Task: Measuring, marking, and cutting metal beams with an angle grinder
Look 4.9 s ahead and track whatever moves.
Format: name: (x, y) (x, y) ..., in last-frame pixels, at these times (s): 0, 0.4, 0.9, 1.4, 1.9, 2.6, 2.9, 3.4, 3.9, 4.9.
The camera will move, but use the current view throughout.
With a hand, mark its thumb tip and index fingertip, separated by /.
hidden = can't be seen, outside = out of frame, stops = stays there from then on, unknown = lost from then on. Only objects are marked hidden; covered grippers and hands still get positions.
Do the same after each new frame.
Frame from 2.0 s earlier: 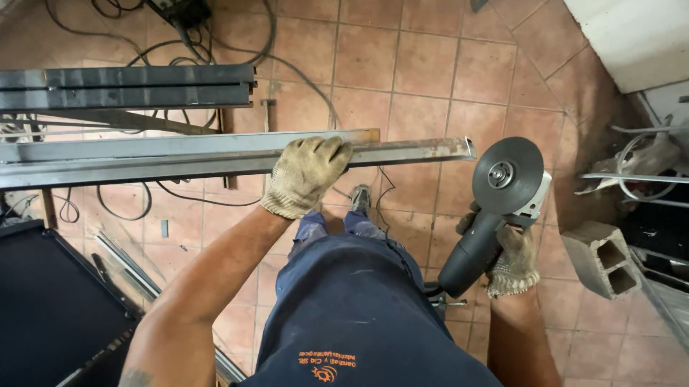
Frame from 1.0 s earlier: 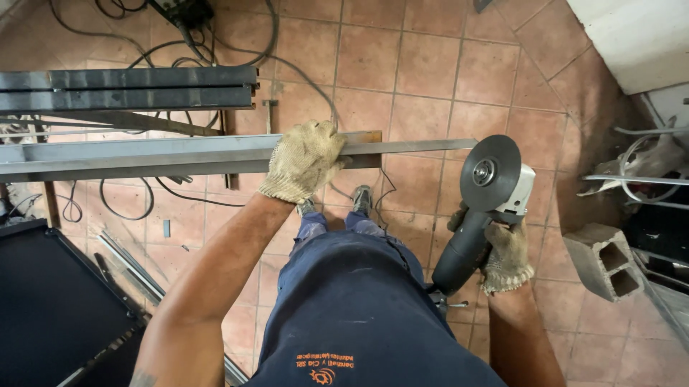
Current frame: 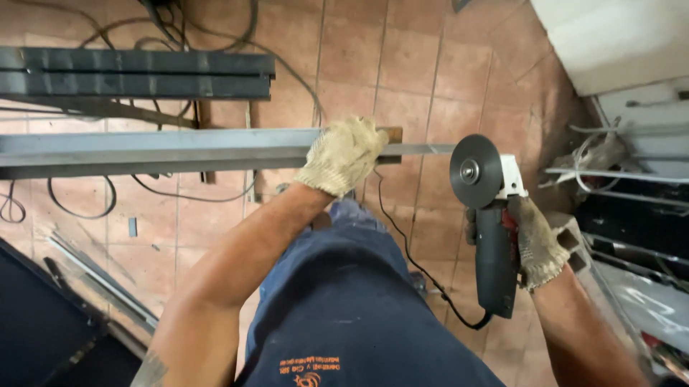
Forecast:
angle grinder: (491, 220) (492, 220) (485, 213) (482, 212) (480, 212) (483, 218) (482, 219) (485, 213) (486, 207) (487, 203)
long grey steel angle bar: (237, 154) (253, 153) (253, 151) (250, 150) (251, 151) (259, 151) (273, 149) (262, 152) stops
right hand: (512, 197)/(478, 197) (520, 185)/(475, 192) (503, 191)/(473, 192) (499, 186)/(466, 188) (498, 185)/(466, 189) (491, 194)/(483, 209) (493, 193)/(476, 202) (485, 184)/(471, 200) (497, 180)/(464, 197) (490, 170)/(476, 190)

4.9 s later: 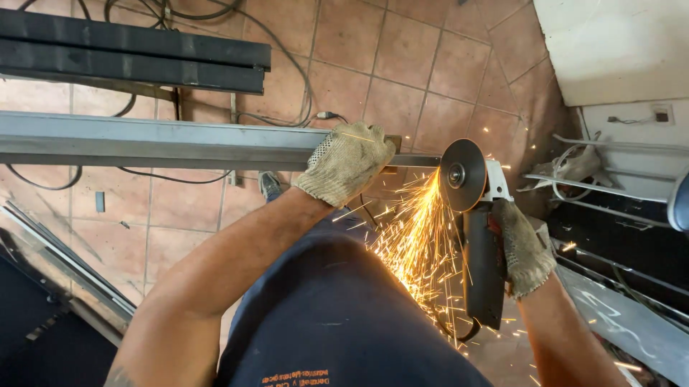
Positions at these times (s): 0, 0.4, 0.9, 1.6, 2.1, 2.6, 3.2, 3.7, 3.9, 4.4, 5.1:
angle grinder: (482, 227) (482, 226) (483, 221) (497, 255) (530, 234) (536, 216) (538, 211) (539, 209) (537, 207) (534, 202) (538, 209)
long grey steel angle bar: (248, 154) (247, 153) (245, 153) (246, 154) (291, 157) (291, 151) (282, 154) (279, 153) (278, 153) (256, 153) (268, 157)
left hand: (369, 148)/(374, 154) (379, 150)/(378, 151) (370, 152)/(376, 157) (395, 169)/(390, 165) (410, 171)/(398, 161) (401, 170)/(389, 157) (411, 163)/(400, 158) (409, 164)/(394, 154) (410, 169)/(399, 153) (403, 173)/(388, 158) (405, 165)/(399, 159)
right hand: (489, 194)/(472, 212) (505, 212)/(494, 215) (491, 189)/(472, 208) (535, 230)/(498, 230) (539, 208)/(513, 203) (532, 184)/(515, 186) (518, 177)/(511, 192) (518, 178)/(508, 187) (520, 178)/(509, 186) (511, 179)/(501, 175) (522, 178)/(508, 186)

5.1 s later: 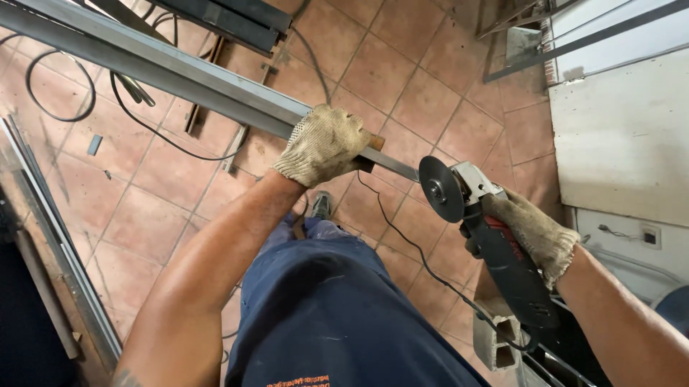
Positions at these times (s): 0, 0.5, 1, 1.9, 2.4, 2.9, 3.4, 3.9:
left hand: (375, 157)/(371, 148) (379, 173)/(359, 147) (370, 170)/(365, 148) (371, 155)/(362, 151) (372, 172)/(361, 146) (371, 168)/(364, 146) (375, 155)/(364, 148) (368, 164)/(361, 152)

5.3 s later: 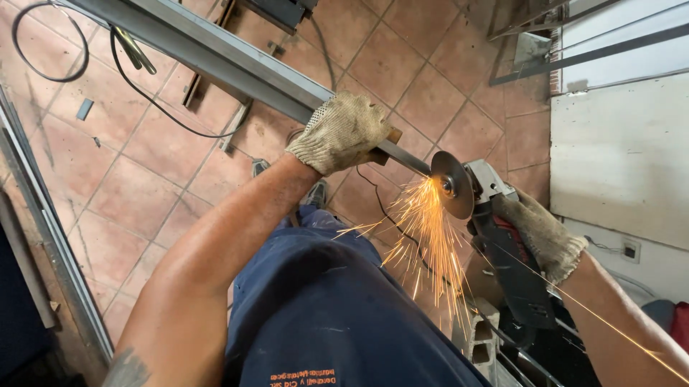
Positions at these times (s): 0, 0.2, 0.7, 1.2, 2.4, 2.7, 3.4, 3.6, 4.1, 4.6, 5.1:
angle grinder: (496, 232) (496, 230) (503, 228) (496, 228) (500, 230) (495, 228) (495, 227) (498, 232) (510, 228) (488, 207) (422, 252)
long grey steel angle bar: (271, 78) (270, 78) (273, 77) (276, 79) (276, 82) (274, 78) (271, 77) (271, 78) (263, 76) (264, 74) (256, 71)
left hand: (387, 156)/(383, 139) (386, 162)/(381, 138) (388, 153)/(375, 130) (386, 150)/(381, 139) (388, 148)/(380, 137) (387, 149)/(383, 138) (388, 157)/(383, 138) (388, 153)/(383, 138) (387, 161)/(391, 138) (396, 164)/(402, 131) (398, 156)/(399, 133)
right hand: (490, 199)/(481, 199) (487, 198)/(477, 199) (498, 197)/(487, 197) (490, 196)/(481, 199) (494, 192)/(483, 205) (490, 193)/(480, 198) (482, 197)/(471, 196) (498, 199)/(482, 201) (533, 207)/(491, 211) (477, 194)/(465, 200) (418, 239)/(407, 241)

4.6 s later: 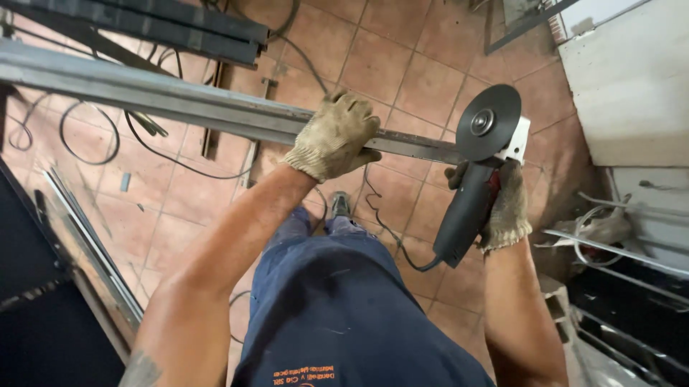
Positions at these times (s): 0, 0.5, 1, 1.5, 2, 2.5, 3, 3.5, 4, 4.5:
angle grinder: (479, 177) (432, 237) (431, 249) (406, 246) (410, 228) (411, 222) (411, 217) (414, 213) (418, 208) (417, 208)
long grey steel angle bar: (235, 112) (232, 112) (251, 101) (341, 138) (344, 118) (341, 111) stops
left hand: (378, 159)/(373, 127) (381, 151)/(377, 130) (382, 158)/(400, 145) (384, 158)/(392, 144) (393, 155)/(394, 141) (393, 149)/(398, 137) stops
right hand: (465, 167)/(455, 176) (426, 226)/(415, 230) (459, 251)/(435, 237) (445, 253)/(424, 243) (445, 227)/(424, 224) (442, 213)/(422, 215) (441, 202)/(423, 207) (442, 193)/(426, 201) (442, 184)/(426, 194) (439, 180)/(425, 192)

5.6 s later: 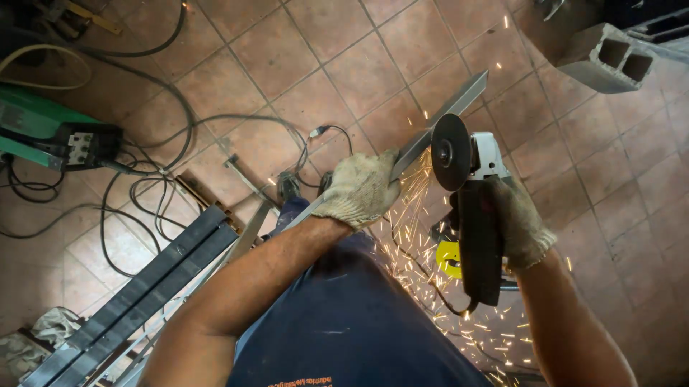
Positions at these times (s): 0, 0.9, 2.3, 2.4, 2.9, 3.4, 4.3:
angle grinder: (477, 204) (477, 204) (477, 201) (478, 201) (482, 195) (479, 201) (490, 192)
right hand: (458, 163)/(461, 179) (447, 162)/(456, 179) (451, 176)/(448, 175) (451, 175)/(449, 175) (454, 172)/(456, 168) (453, 173)/(457, 168) (464, 172)/(468, 164)

